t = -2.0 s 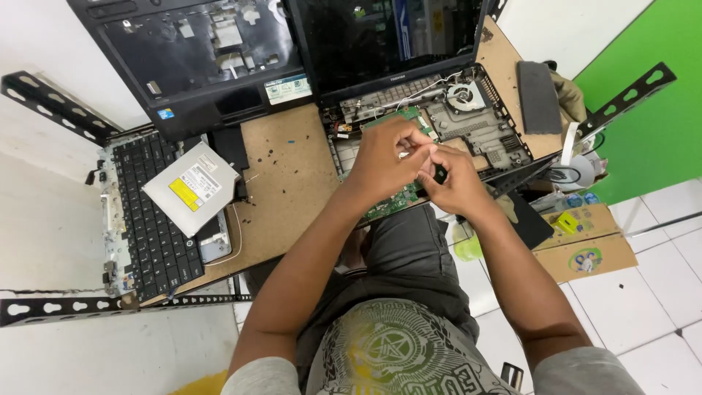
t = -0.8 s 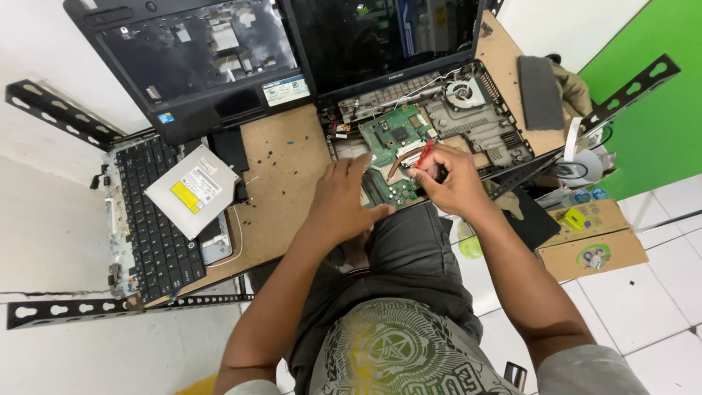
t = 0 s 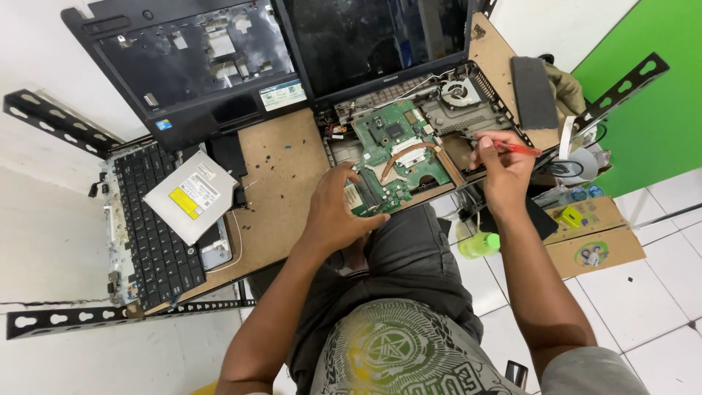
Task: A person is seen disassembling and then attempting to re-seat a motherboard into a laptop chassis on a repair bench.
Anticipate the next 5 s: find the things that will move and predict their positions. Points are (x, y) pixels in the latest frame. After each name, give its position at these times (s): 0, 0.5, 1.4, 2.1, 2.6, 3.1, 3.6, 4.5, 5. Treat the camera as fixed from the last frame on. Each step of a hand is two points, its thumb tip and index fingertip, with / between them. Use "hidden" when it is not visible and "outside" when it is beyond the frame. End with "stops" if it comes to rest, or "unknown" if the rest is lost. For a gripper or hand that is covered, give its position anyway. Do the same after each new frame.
green laptop motherboard: (403, 158) (404, 155) (442, 181) (390, 165) (393, 151) (402, 138) (416, 127) (416, 134) (410, 133)
red-handled screwdriver: (510, 148) (501, 158) (517, 151) (498, 161) (491, 165) (495, 154) (503, 159) stops
left hand: (386, 217)/(359, 182) (386, 218)/(357, 191) (393, 244)/(395, 189) (319, 204)/(373, 194) (329, 183)/(379, 187) (315, 151)/(376, 159) (354, 157)/(352, 168) (352, 161)/(345, 166) (346, 158)/(348, 164)
right hand: (483, 136)/(477, 136) (480, 136)/(475, 132) (499, 134)/(492, 123) (475, 141)/(472, 134) (473, 143)/(459, 147) (474, 144)/(475, 146) (470, 155)/(479, 148) (469, 164)/(481, 152) (466, 163)/(476, 147)

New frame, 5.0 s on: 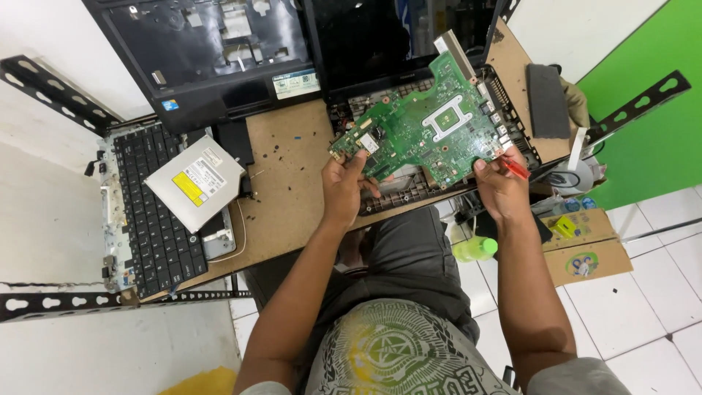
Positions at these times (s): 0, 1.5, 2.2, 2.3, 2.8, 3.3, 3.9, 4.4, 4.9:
green laptop motherboard: (427, 133) (435, 131) (441, 134) (440, 134) (437, 133) (440, 135) (440, 134) (439, 133) (433, 125)
left hand: (363, 154)/(363, 160) (394, 172)/(388, 183) (427, 173)/(411, 161) (427, 173)/(411, 161) (421, 172)/(404, 167) (421, 182)/(405, 149) (421, 183)/(401, 142) (419, 178)/(405, 144) (384, 145)/(363, 169)
right hand: (479, 167)/(491, 151) (495, 160)/(493, 145) (500, 153)/(486, 126) (503, 153)/(488, 129) (498, 160)/(492, 137) (502, 155)/(488, 132) (503, 152)/(487, 131) (502, 160)/(492, 141) (480, 160)/(484, 140)

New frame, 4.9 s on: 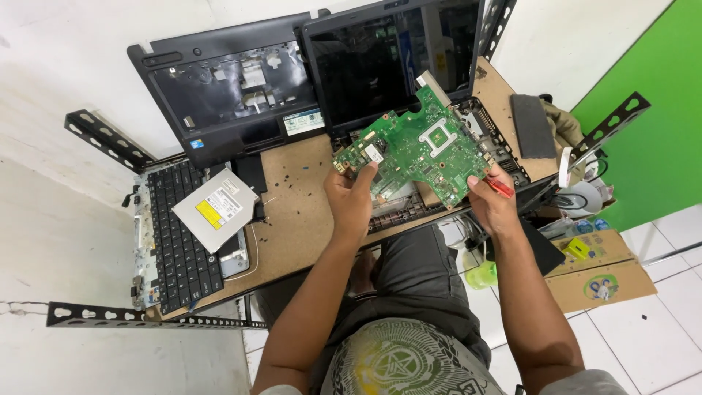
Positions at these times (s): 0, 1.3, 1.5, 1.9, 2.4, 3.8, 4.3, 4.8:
green laptop motherboard: (420, 149) (424, 150) (426, 150) (427, 151) (433, 154) (473, 190) stops
left hand: (373, 166)/(355, 187) (381, 160)/(363, 191) (388, 170)/(372, 203) (387, 171)/(377, 201) (399, 176)/(398, 192) (431, 205)/(427, 192) (431, 207)/(431, 199) (435, 207)/(435, 200)
right hand: (470, 180)/(472, 162) (473, 184)/(473, 167) (474, 184)/(474, 170) (472, 184)/(472, 170) (471, 186)/(472, 171) (459, 181)/(469, 168) (459, 177)/(471, 179) (463, 176)/(472, 171)

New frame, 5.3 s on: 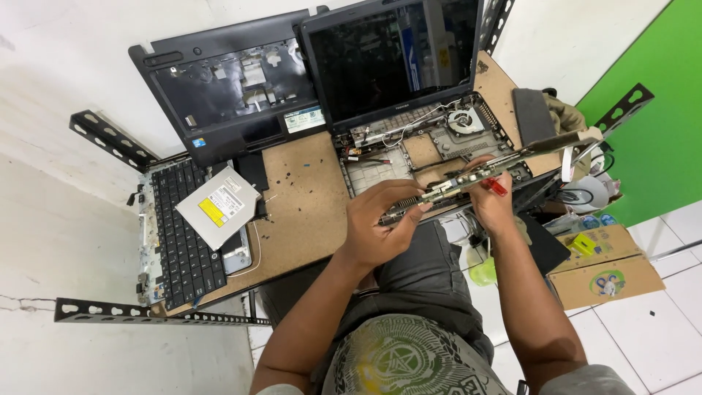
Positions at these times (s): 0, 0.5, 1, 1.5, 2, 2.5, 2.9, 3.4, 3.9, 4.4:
green laptop motherboard: (472, 177) (462, 152) (433, 141) (416, 140) (414, 146) (409, 148) (407, 150) (403, 152) stops
red-handled screwdriver: (495, 187) (496, 183) (501, 182) (491, 187) (495, 197) (490, 201) (488, 207) stops
left hand: (429, 198)/(426, 189) (399, 179)/(390, 167) (377, 161)/(373, 171) (369, 156)/(368, 154) (363, 153)/(358, 163) (365, 153)/(355, 149) (364, 147)/(337, 160) (359, 143)/(334, 153) (357, 146)/(336, 158) (355, 143)/(337, 152)
right hand: (458, 176)/(466, 165) (470, 172)/(478, 162) (472, 172)/(495, 179) (461, 175)/(472, 155) (471, 188)/(484, 184) (468, 193)/(477, 187) (466, 194)/(474, 184) (466, 196)/(474, 181) (466, 194)/(475, 188) (463, 194)/(471, 188)

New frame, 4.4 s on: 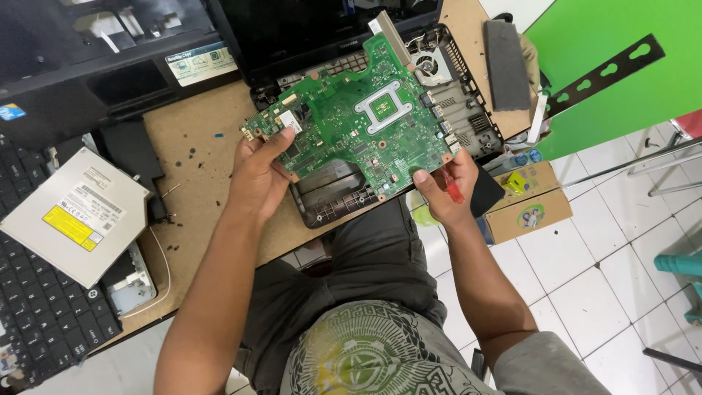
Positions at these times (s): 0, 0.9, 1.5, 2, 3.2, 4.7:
green laptop motherboard: (358, 124) (341, 129) (335, 129) (294, 147) (324, 101) (339, 96)
red-handled screwdriver: (452, 187) (437, 193) (425, 195) (409, 202) (420, 143) (419, 158)
left hand: (294, 125)/(268, 137) (261, 118)/(267, 102) (268, 122)/(269, 111) (211, 149)/(213, 138) (259, 102)/(247, 98) (277, 88)/(245, 92)
right hand: (429, 172)/(438, 164) (397, 184)/(433, 185) (406, 178)/(419, 187) (382, 185)/(400, 189) (417, 134)/(430, 138) (416, 150)/(429, 157)

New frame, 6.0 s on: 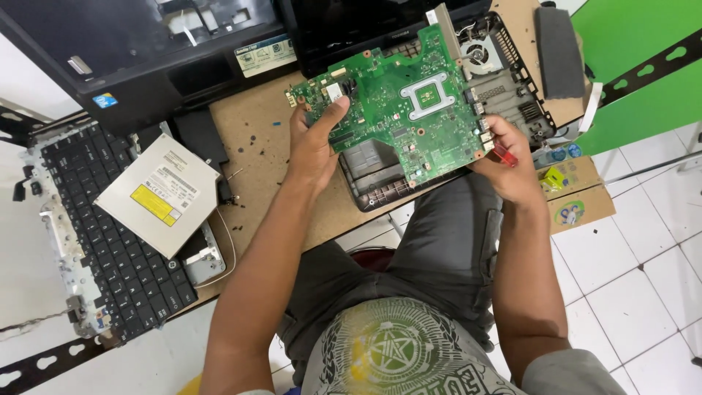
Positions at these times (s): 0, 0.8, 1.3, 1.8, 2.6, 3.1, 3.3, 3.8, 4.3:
red-handled screwdriver: (503, 154) (505, 150) (490, 152) (489, 150) (486, 152) (483, 152) (484, 152) (495, 142) (497, 141)
left hand: (350, 97)/(315, 93) (349, 104)/(320, 101) (352, 108)/(312, 105) (351, 111)/(315, 105) (343, 107)/(309, 106) (324, 102)/(329, 104) (323, 101)/(316, 87) (347, 104)/(324, 98) (348, 102)/(328, 133)
right hand: (464, 158)/(472, 130) (478, 146)/(473, 127) (462, 137)/(468, 129) (460, 136)/(465, 130) (457, 135)/(461, 130) (455, 137)/(461, 132) (457, 137)/(461, 132) (471, 127)/(478, 117) (470, 127)/(478, 116)

